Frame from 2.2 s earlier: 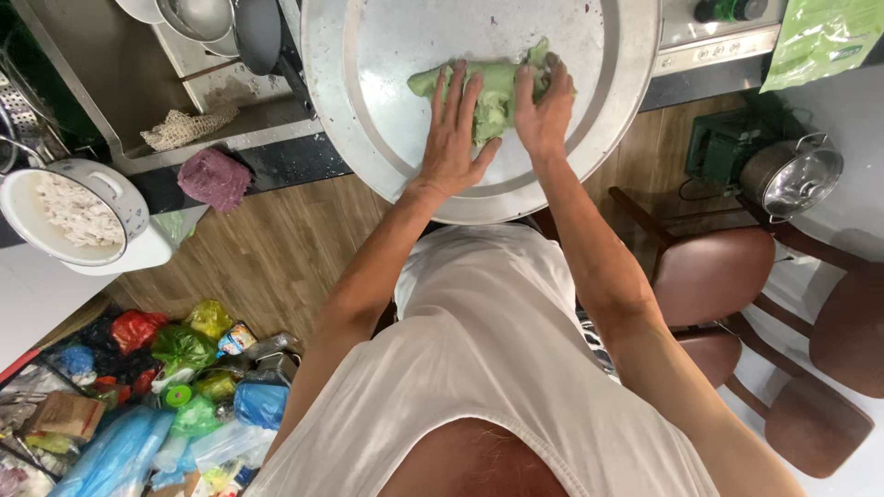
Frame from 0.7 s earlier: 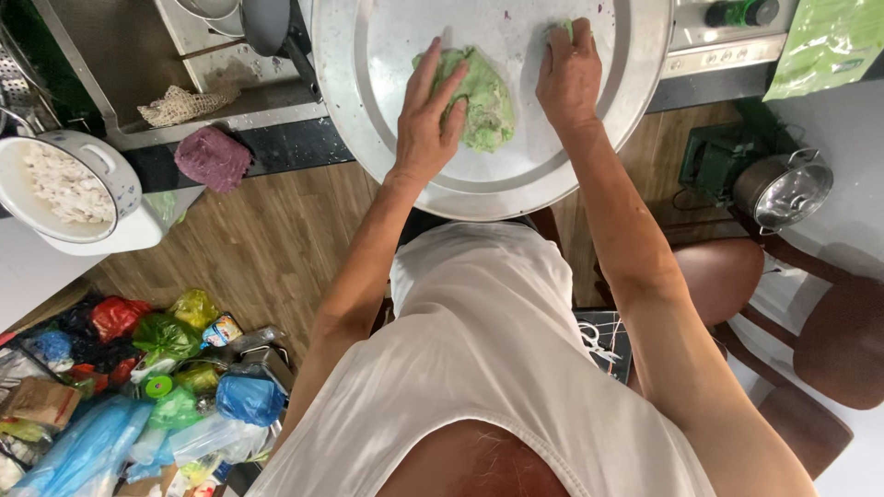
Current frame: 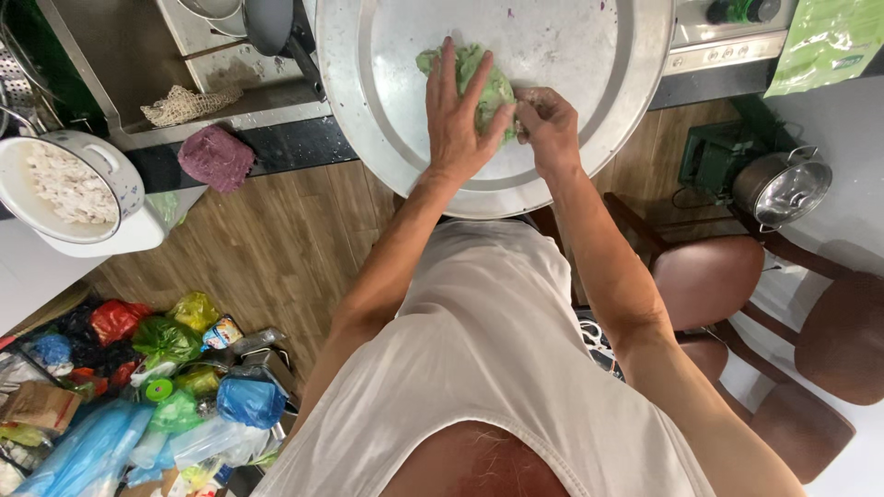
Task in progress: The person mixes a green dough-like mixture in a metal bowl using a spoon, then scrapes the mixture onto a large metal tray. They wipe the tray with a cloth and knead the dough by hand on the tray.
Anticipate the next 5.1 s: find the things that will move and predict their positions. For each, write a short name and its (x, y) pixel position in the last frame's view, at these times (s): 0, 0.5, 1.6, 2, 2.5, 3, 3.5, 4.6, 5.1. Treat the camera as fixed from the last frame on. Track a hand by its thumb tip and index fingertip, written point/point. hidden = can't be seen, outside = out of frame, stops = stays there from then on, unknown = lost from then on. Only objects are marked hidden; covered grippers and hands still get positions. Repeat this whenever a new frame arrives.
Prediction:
green dough: (479, 88) (476, 86) (461, 79) (484, 57) (491, 78) (490, 54) (493, 84) (505, 66) (492, 61)
left hand: (509, 104)/(486, 55) (479, 94)/(479, 63) (425, 67)/(426, 32) (486, 83)/(475, 41) (469, 25)/(470, 31) (479, 63)/(482, 30) (472, 83)/(452, 38) (474, 102)/(477, 70) (475, 97)/(459, 58)
right hand: (520, 102)/(516, 95) (500, 123)/(501, 103) (452, 54)/(466, 9) (461, 123)/(473, 67) (483, 73)/(493, 55) (481, 134)/(484, 60) (544, 128)/(520, 90) (514, 110)/(519, 78) (489, 110)/(509, 48)

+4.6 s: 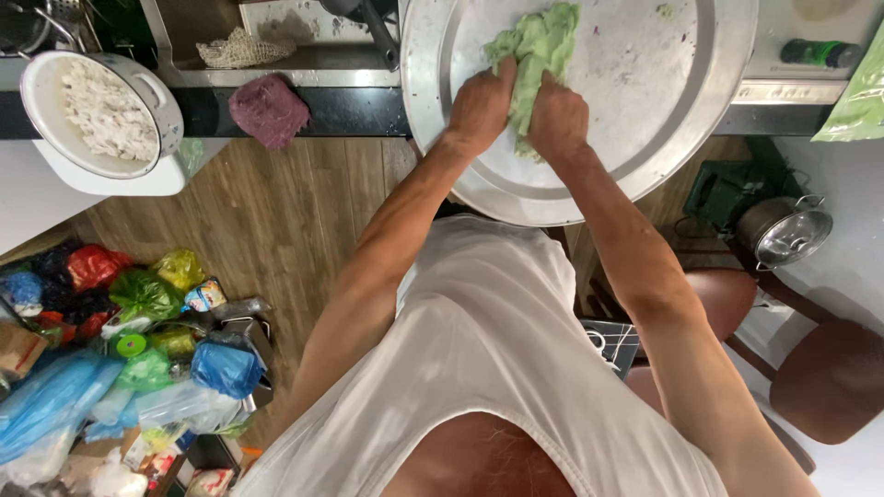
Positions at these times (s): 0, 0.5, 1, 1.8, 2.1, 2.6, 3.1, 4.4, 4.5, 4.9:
green dough: (533, 69) (526, 60) (529, 62) (525, 57) (529, 65) (528, 60) (516, 95) (512, 109) (516, 118) (518, 107)
left hand: (497, 100)/(506, 68) (504, 94)/(493, 53) (495, 71)/(496, 47) (507, 63)/(499, 60) (514, 107)/(503, 70) (518, 94)/(512, 74) (547, 134)/(484, 76) (492, 94)/(492, 58) (487, 89)/(492, 56) (503, 84)/(495, 49)
right hand: (534, 115)/(545, 84) (514, 109)/(544, 51) (517, 90)/(531, 56) (523, 108)/(533, 78) (539, 134)/(552, 81) (535, 111)/(535, 103) (492, 35)/outside (510, 112)/(511, 80) (511, 99)/(513, 68) (509, 157)/(517, 97)

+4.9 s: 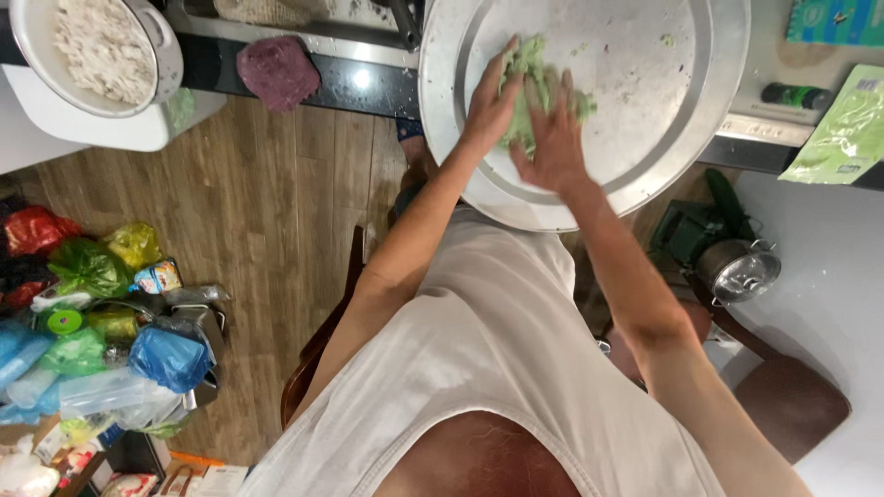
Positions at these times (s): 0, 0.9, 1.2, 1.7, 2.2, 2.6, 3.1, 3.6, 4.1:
green dough: (530, 94) (515, 98) (515, 103) (521, 103) (523, 94) (523, 101) (524, 89) (504, 88) (513, 80)
left hand: (520, 69)/(514, 36) (508, 79)/(503, 47) (509, 92)/(502, 46) (523, 152)/(499, 77) (513, 144)/(517, 84) (490, 140)/(526, 94) (511, 133)/(513, 86) (504, 121)/(489, 93) (506, 116)/(489, 76)
right hand: (515, 143)/(532, 83) (535, 115)/(515, 87) (528, 87)/(515, 68) (551, 88)/(559, 87) (542, 107)/(552, 90) (523, 162)/(564, 99) (534, 96)/(564, 56) (489, 87)/(497, 57) (518, 58)/(535, 25)

